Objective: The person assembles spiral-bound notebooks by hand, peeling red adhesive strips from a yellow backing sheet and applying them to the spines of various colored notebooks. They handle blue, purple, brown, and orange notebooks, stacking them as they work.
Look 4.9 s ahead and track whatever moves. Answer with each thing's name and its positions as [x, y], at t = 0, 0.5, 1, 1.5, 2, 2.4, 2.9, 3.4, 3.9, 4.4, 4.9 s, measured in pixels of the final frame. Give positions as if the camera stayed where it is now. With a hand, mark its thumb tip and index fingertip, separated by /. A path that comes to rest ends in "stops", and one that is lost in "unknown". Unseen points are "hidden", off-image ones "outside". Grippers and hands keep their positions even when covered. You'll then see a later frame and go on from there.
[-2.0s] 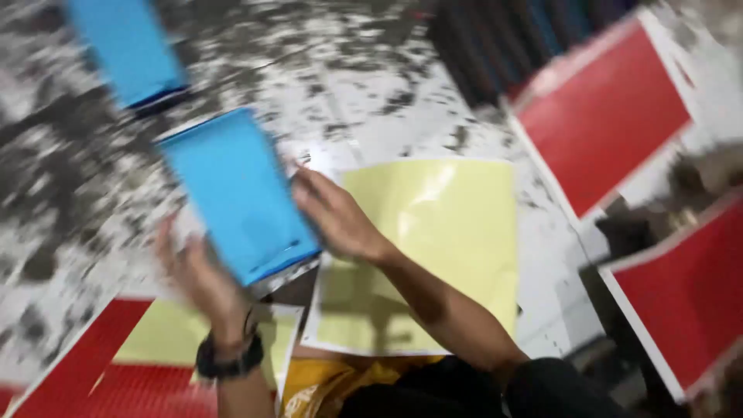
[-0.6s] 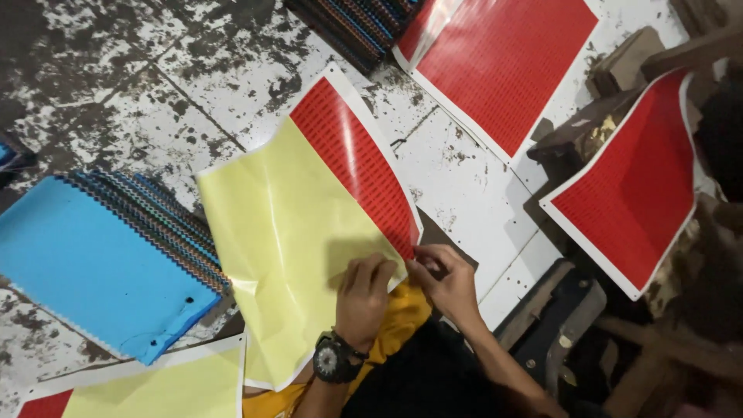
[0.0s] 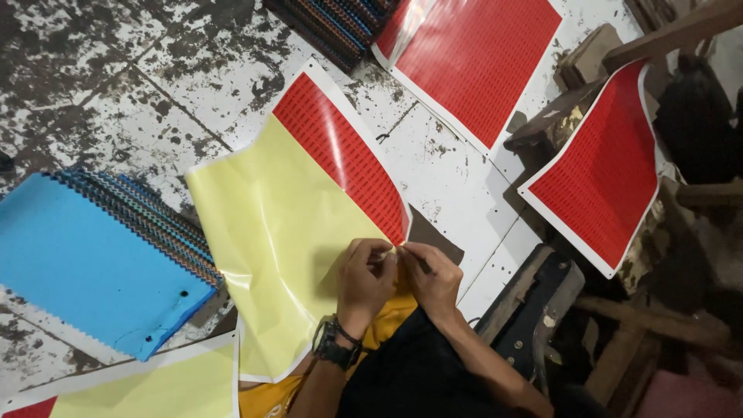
left hand: [393, 253]/[389, 249] [406, 253]/[398, 247] [389, 257]/[382, 230] [392, 254]/[376, 231] [393, 255]/[373, 219] [382, 247]/[367, 217] [390, 247]/[365, 212] [377, 238]/[355, 211] [336, 240]/[318, 210] [332, 245]/[323, 215] [331, 244]/[326, 213]
right hand: [402, 251]/[402, 246] [400, 258]/[401, 247] [393, 252]/[399, 246] [390, 248]/[399, 232] [396, 259]/[398, 250] [395, 239]/[404, 226] [393, 248]/[398, 240] [386, 233]/[395, 226] [353, 284]/[366, 261] [384, 230]/[392, 225] [387, 237]/[392, 231]

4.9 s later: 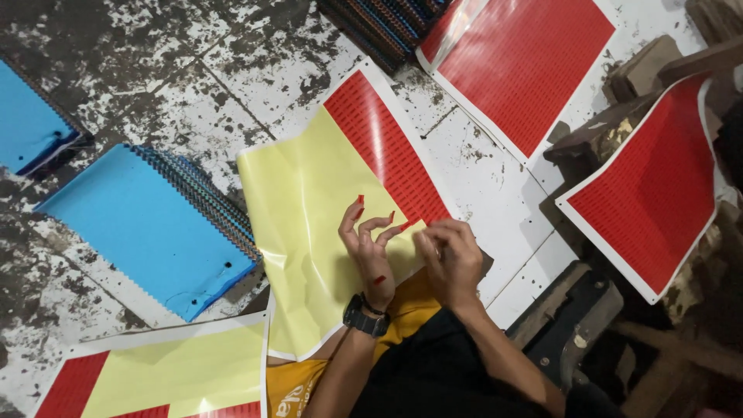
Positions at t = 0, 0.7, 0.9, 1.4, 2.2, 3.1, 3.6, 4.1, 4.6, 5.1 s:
blue fabric swatch book: [151, 230] [151, 230] [151, 230] [151, 230] [151, 230] [151, 230] [151, 230] [151, 230] [151, 230] [176, 233]
left hand: [365, 235]/[361, 206] [358, 234]/[353, 211] [356, 236]/[351, 215] [356, 240]/[354, 215] [338, 225]/[332, 207] [313, 213]/[301, 191] [248, 282]/[293, 250] [143, 345]/[194, 293] [53, 267]/[20, 247] [78, 236]/[72, 213]
right hand: [418, 235]/[424, 230] [384, 288]/[394, 282] [381, 286]/[409, 240] [409, 229]/[422, 222] [420, 225]/[428, 214] [363, 262]/[371, 256] [334, 251]/[328, 239] [222, 288]/[217, 284] [88, 217]/[90, 212] [84, 201]/[92, 197]

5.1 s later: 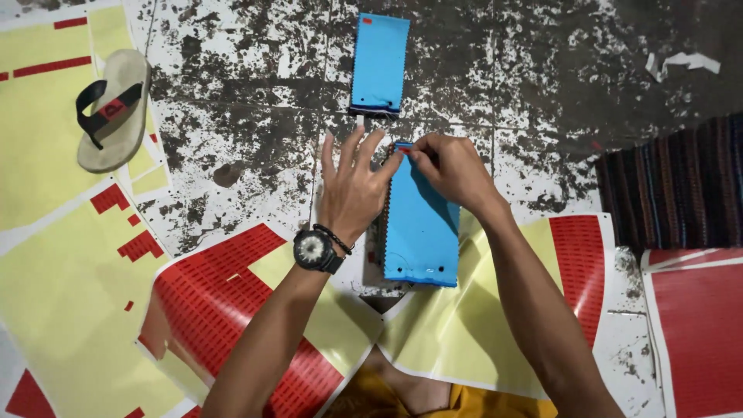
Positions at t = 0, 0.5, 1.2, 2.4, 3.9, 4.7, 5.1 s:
left hand: [381, 170]/[394, 157] [383, 163]/[400, 151] [379, 174]/[399, 139] [388, 157]/[402, 154] [372, 160]/[389, 148] [385, 150]/[402, 153] [362, 153]/[385, 143]
right hand: [413, 158]/[412, 159] [423, 157]/[417, 142] [418, 167]/[414, 160] [427, 155]/[419, 139] [417, 163]/[416, 164] [424, 156]/[419, 144] [425, 144]/[427, 152]

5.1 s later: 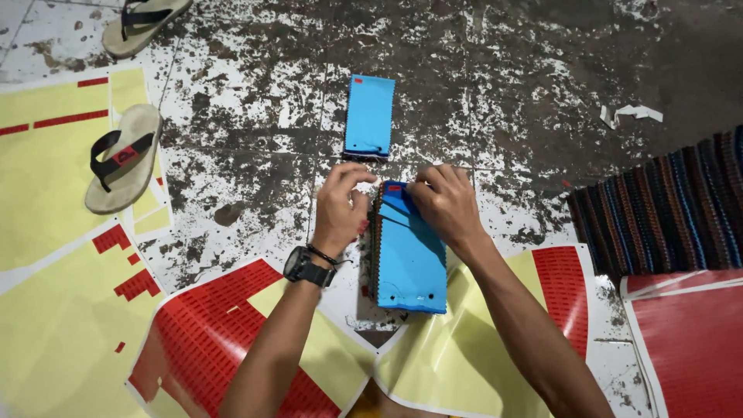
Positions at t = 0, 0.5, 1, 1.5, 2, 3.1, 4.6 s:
left hand: [355, 191]/[375, 182] [350, 192]/[366, 182] [377, 196]/[389, 172] [361, 199]/[377, 194] [377, 192]/[387, 192] [387, 171]/[390, 170] [366, 187]/[380, 176]
right hand: [410, 183]/[413, 190] [409, 188]/[409, 192] [404, 211]/[401, 208] [401, 194]/[398, 192] [414, 195]/[414, 177] [401, 214]/[398, 212] [409, 188]/[411, 188]

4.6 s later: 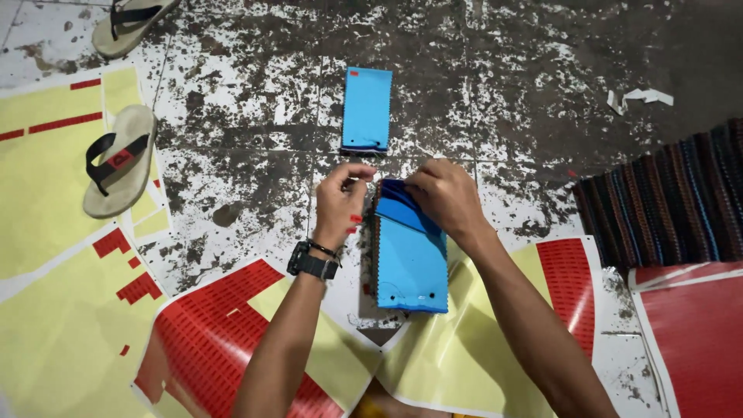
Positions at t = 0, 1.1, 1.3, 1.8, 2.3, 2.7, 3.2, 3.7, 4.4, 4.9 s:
left hand: [364, 186]/[378, 174] [372, 155]/[379, 148] [358, 166]/[363, 156] [379, 190]/[388, 190] [372, 189]/[383, 185] [364, 172]/[375, 164] [365, 159]/[373, 149] [371, 190]/[380, 192] [363, 190]/[378, 190] [381, 190]/[388, 201]
right hand: [408, 185]/[410, 186] [397, 215]/[394, 213] [405, 203]/[403, 202] [401, 196]/[402, 196] [408, 191]/[409, 185] [402, 227]/[403, 216] [397, 218]/[394, 216] [405, 194]/[404, 192] [420, 186]/[420, 189] [417, 255]/[405, 213]

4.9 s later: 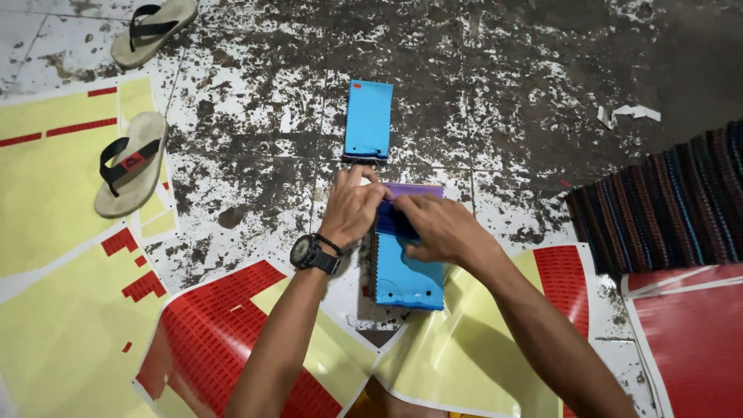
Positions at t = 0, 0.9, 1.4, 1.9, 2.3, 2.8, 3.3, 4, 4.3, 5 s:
yellow backing sheet with red stickers: [488, 330] [488, 330] [488, 330] [483, 328] [466, 324] [469, 313] [473, 312] [473, 311] [471, 311] [464, 310]
left hand: [380, 189]/[387, 200] [380, 175]/[388, 204] [385, 182]/[388, 205] [516, 356]/[540, 346] [539, 398]/[552, 375] [557, 403]/[560, 395] [558, 404]/[569, 401] [573, 394]/[568, 396] [574, 397]/[572, 399] [559, 399]/[552, 376]
right hand: [413, 251]/[403, 211] [421, 231]/[413, 212] [408, 341]/[402, 299] [588, 390]/[583, 376] [563, 398]/[573, 389] [560, 399]/[566, 402] [566, 401]/[573, 402] [561, 398]/[563, 405] [571, 401]/[570, 395] [560, 399]/[567, 393]

